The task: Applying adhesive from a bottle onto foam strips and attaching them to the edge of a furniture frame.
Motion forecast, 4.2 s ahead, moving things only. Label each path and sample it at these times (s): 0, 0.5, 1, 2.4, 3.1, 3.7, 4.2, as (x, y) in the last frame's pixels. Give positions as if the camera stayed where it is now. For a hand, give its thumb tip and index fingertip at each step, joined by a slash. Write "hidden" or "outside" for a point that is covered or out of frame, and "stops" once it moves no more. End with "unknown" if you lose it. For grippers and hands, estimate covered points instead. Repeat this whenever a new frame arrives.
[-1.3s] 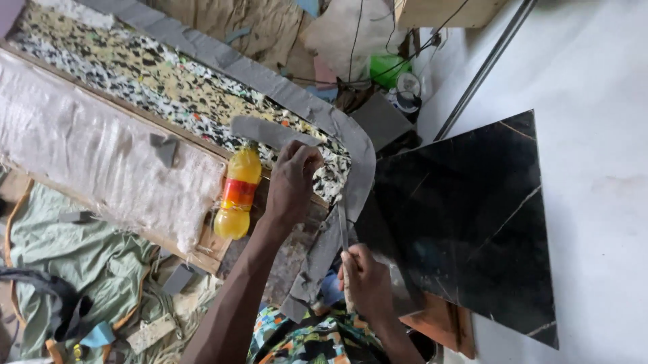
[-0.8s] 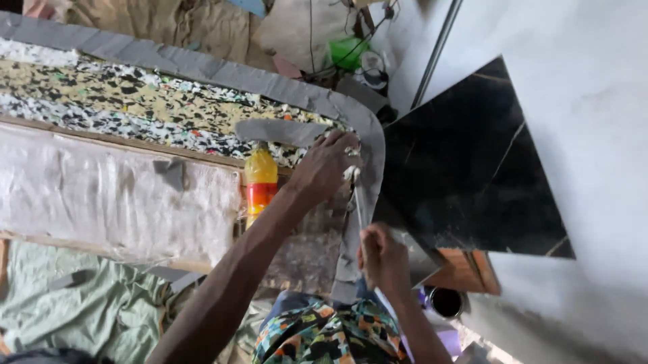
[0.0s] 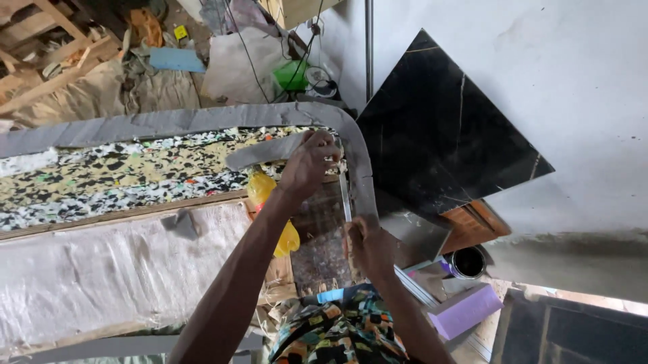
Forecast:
long steel knife: (347, 210) (347, 189) (334, 169) (330, 184) (325, 198) (322, 191) (319, 178)
left hand: (340, 156)/(328, 167) (343, 167)/(340, 156) (324, 152)/(319, 153) (328, 149)/(335, 145) (297, 140)/(301, 156) (278, 124)/(284, 133) (274, 114)/(282, 121)
right hand: (349, 217)/(349, 229) (346, 208)/(346, 210) (338, 189)/(337, 200) (326, 198)/(334, 195) (324, 215)/(326, 217) (315, 210)/(318, 214) (316, 197)/(319, 198)

